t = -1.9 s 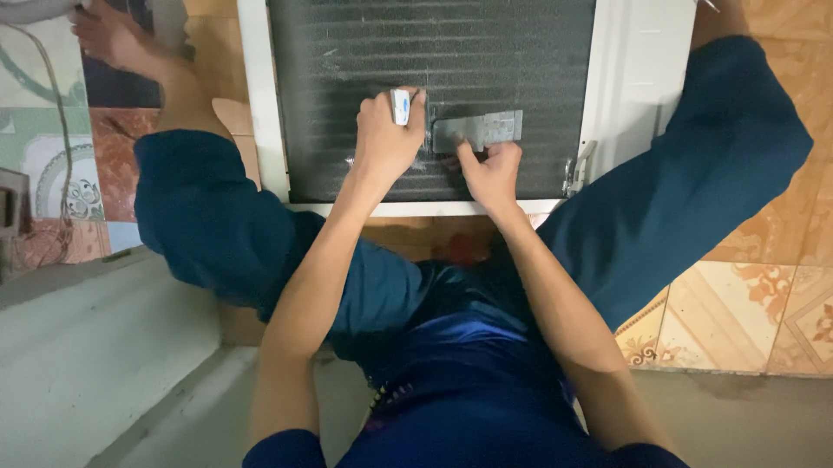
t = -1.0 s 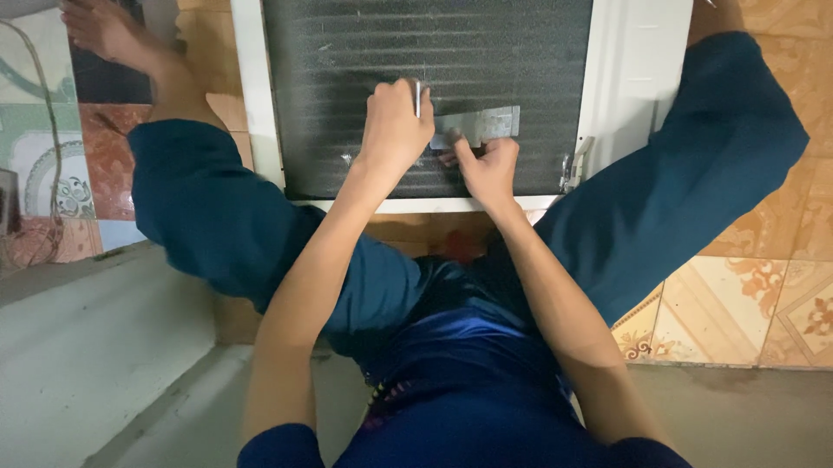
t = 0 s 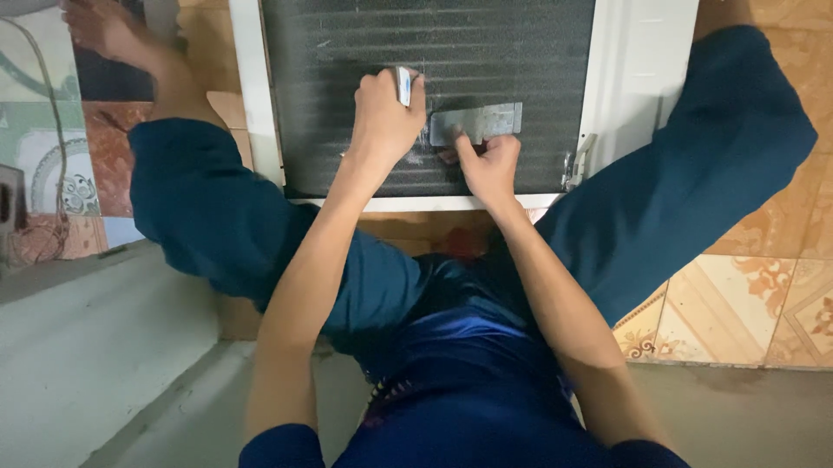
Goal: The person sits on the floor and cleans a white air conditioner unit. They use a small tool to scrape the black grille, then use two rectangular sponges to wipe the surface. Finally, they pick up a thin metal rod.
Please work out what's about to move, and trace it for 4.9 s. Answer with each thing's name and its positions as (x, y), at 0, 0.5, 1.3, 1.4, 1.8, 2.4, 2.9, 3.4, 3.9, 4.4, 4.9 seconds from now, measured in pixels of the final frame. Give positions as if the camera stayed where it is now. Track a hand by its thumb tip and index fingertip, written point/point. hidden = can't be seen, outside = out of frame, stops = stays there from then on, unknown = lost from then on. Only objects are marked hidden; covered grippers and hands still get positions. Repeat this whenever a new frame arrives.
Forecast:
metal scraper with white and blue label: (405, 87) (407, 87) (421, 85) (420, 83) (420, 81) (423, 78) (420, 93) (415, 113) stops
plain grey metal scraper: (476, 124) (475, 125) (473, 125) (471, 126) (468, 126) (468, 122) (477, 120) (476, 123) (474, 130) (461, 131) (469, 120)
left hand: (419, 83)/(421, 83) (419, 82)/(422, 80) (420, 94)/(418, 97) (421, 93)/(417, 94) (422, 84)/(419, 91) (424, 87)/(418, 94) (424, 94)/(417, 104) (421, 104)/(424, 121) (423, 102)/(425, 120) (427, 102)/(419, 126) (429, 106)/(423, 117)
right hand: (460, 132)/(464, 156) (460, 133)/(467, 159) (454, 134)/(455, 155) (454, 138)/(455, 155) (449, 138)/(451, 154) (449, 137)/(449, 152) (462, 135)/(468, 151) (453, 131)/(477, 165) (450, 140)/(475, 178) (451, 144)/(468, 182) (450, 127)/(470, 172)

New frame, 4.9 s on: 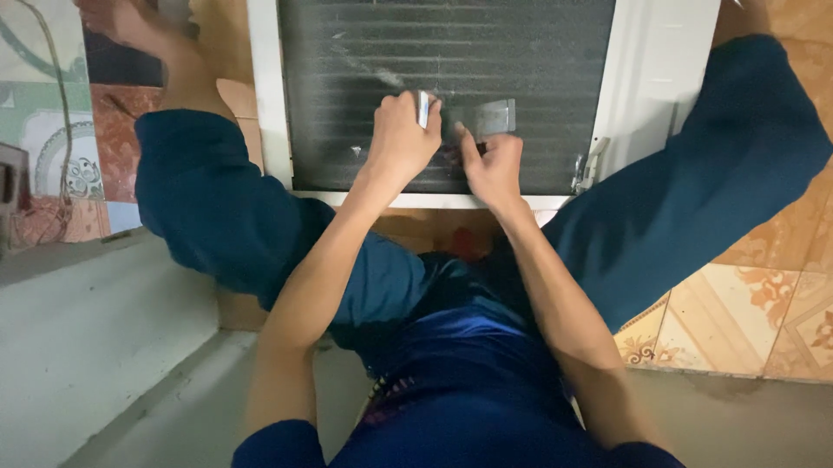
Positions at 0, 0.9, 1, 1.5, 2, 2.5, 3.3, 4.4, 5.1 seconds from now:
metal scraper with white and blue label: (424, 109) (422, 112) (421, 108) (423, 106) (425, 111) (423, 114) (419, 98) (423, 95) (417, 91)
plain grey metal scraper: (482, 121) (490, 129) (489, 123) (482, 120) (498, 121) (498, 124) (501, 126) (462, 85) (485, 95)
left hand: (442, 105)/(434, 116) (434, 102)/(430, 118) (437, 102)/(430, 118) (438, 101)/(436, 119) (438, 104)/(438, 118) (436, 110)/(438, 110) (433, 93)/(435, 92) (436, 94)/(427, 104) (433, 91)/(426, 93)
right hand: (462, 127)/(479, 174) (466, 124)/(484, 172) (468, 126)/(486, 174) (462, 125)/(479, 173) (472, 119)/(483, 165) (479, 128)/(486, 160) (481, 125)/(491, 161) (447, 88)/(461, 103) (463, 101)/(466, 100)

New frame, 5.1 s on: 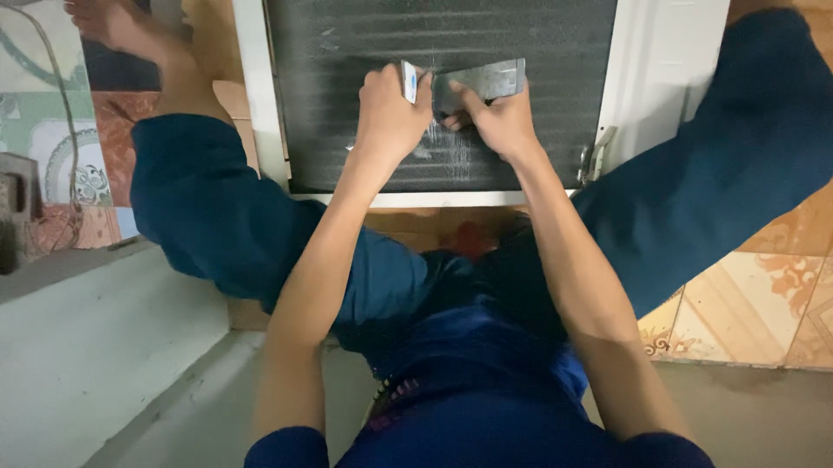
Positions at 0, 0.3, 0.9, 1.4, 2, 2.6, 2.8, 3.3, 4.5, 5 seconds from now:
metal scraper with white and blue label: (410, 82) (407, 81) (416, 96) (417, 97) (414, 97) (415, 102) (414, 103) (419, 105) stops
plain grey metal scraper: (479, 83) (481, 84) (483, 93) (465, 85) (469, 101) (495, 106) (490, 116) (481, 123) (482, 116) (453, 115)
left hand: (426, 81)/(419, 84) (422, 83)/(417, 87) (426, 96)/(424, 99) (428, 98)/(428, 108) (427, 97)/(425, 102) (426, 103)/(419, 106) (427, 105)/(420, 113) (427, 103)/(427, 119) (431, 101)/(433, 119) (436, 101)/(428, 125)
right hand: (456, 90)/(460, 89) (460, 89)/(458, 92) (463, 93)/(471, 102) (447, 89)/(452, 100) (447, 107)/(456, 116) (476, 106)/(477, 103) (472, 119)/(472, 119) (462, 125)/(469, 129) (465, 112)/(465, 115) (440, 112)/(453, 135)

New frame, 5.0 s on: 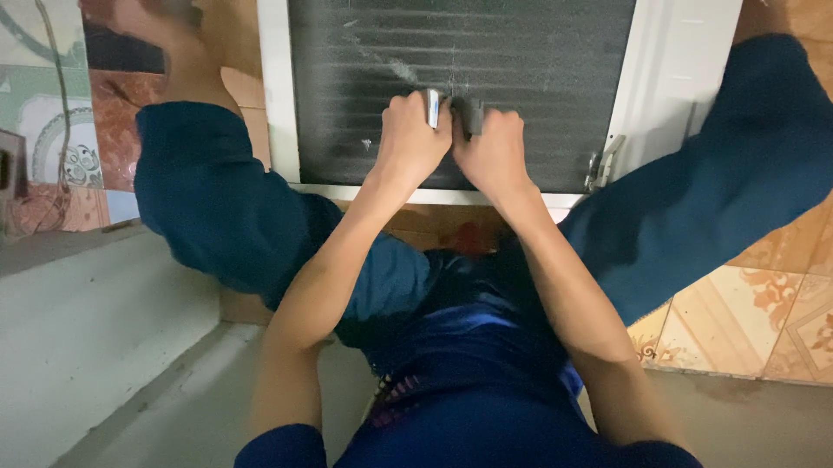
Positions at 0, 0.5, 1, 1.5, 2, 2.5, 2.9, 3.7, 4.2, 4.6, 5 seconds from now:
metal scraper with white and blue label: (433, 108) (430, 100) (433, 109) (432, 118) (428, 124) (422, 121) (422, 118) (427, 111) (418, 111) (412, 115) (414, 118)
plain grey metal scraper: (467, 116) (497, 114) stops
left hand: (451, 100)/(441, 124) (443, 95)/(438, 115) (448, 106)/(441, 117) (445, 112)/(443, 124) (441, 110)/(447, 125) (442, 107)/(450, 111) (439, 103)/(446, 108) (441, 102)/(440, 108) (440, 103)/(441, 105) (438, 117)/(440, 117) (438, 122)/(438, 125)
right hand: (455, 112)/(466, 135) (472, 113)/(465, 135) (484, 119)/(484, 123) (477, 114)/(495, 144) (479, 107)/(485, 137) (478, 108)/(492, 141) (478, 109)/(491, 143) (477, 113)/(490, 145) (477, 111)/(492, 149) (484, 115)/(496, 149) (479, 113)/(481, 146)

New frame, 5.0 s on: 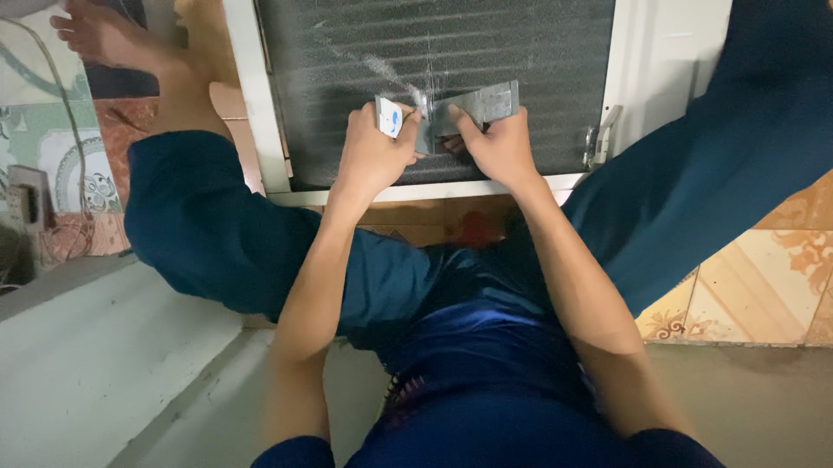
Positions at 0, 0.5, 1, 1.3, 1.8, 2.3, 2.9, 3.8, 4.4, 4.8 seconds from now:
metal scraper with white and blue label: (392, 118) (400, 120) (410, 110) (406, 112) (367, 105) (344, 118) (349, 117) (356, 118) (359, 119) (392, 112)
plain grey metal scraper: (475, 108) (472, 111) (481, 111) (482, 110) (483, 107) (480, 106) (476, 100) (475, 100) (467, 97) (495, 96)
left hand: (416, 120)/(418, 121) (417, 113)/(418, 118) (419, 98)/(420, 126) (415, 100)/(420, 124) (391, 96)/(392, 96) (365, 100)/(370, 100) (368, 100)/(376, 98) (375, 106)/(382, 105) (378, 107)/(386, 109) (408, 99)/(417, 99)
right hand: (456, 106)/(462, 140) (460, 109)/(475, 143) (467, 103)/(486, 146) (465, 106)/(487, 144) (466, 116)/(473, 123) (463, 114)/(474, 123) (461, 111)/(470, 122) (460, 111)/(471, 120) (454, 112)/(464, 122) (477, 106)/(487, 126)

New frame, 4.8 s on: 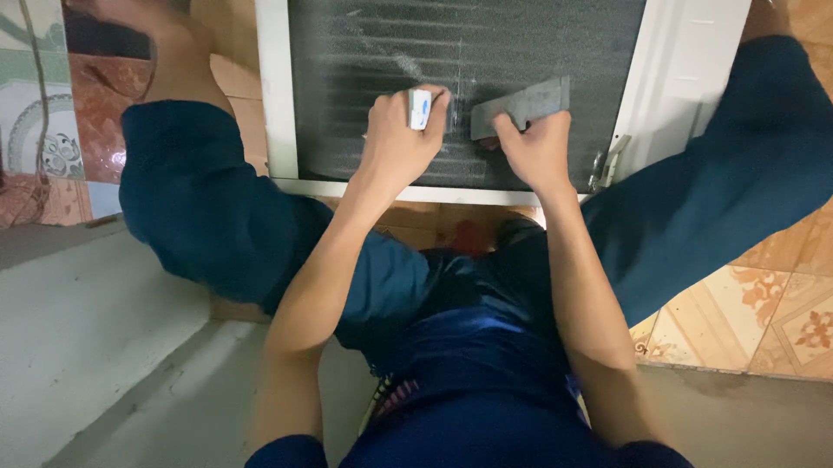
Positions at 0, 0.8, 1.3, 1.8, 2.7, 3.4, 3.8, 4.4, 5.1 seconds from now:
metal scraper with white and blue label: (420, 109) (422, 97) (424, 97) (443, 82) (433, 100) (431, 99) (431, 94) (424, 92) (431, 91)
plain grey metal scraper: (521, 107) (524, 110) (524, 110) (523, 110) (501, 112) stops
left hand: (440, 98)/(447, 99) (443, 93)/(446, 91) (445, 94)/(445, 93) (452, 81)/(445, 96) (444, 95)/(449, 91) (445, 97)/(450, 96) (442, 94)/(442, 89) (439, 91)/(438, 89) (448, 90)/(446, 91)
right hand: (502, 114)/(510, 135) (504, 114)/(513, 129) (504, 113)/(512, 131) (506, 115)/(513, 129) (480, 112)/(486, 122) (471, 108)/(476, 118) (474, 109)/(478, 106) (480, 106)/(487, 117) (476, 101)/(476, 115)

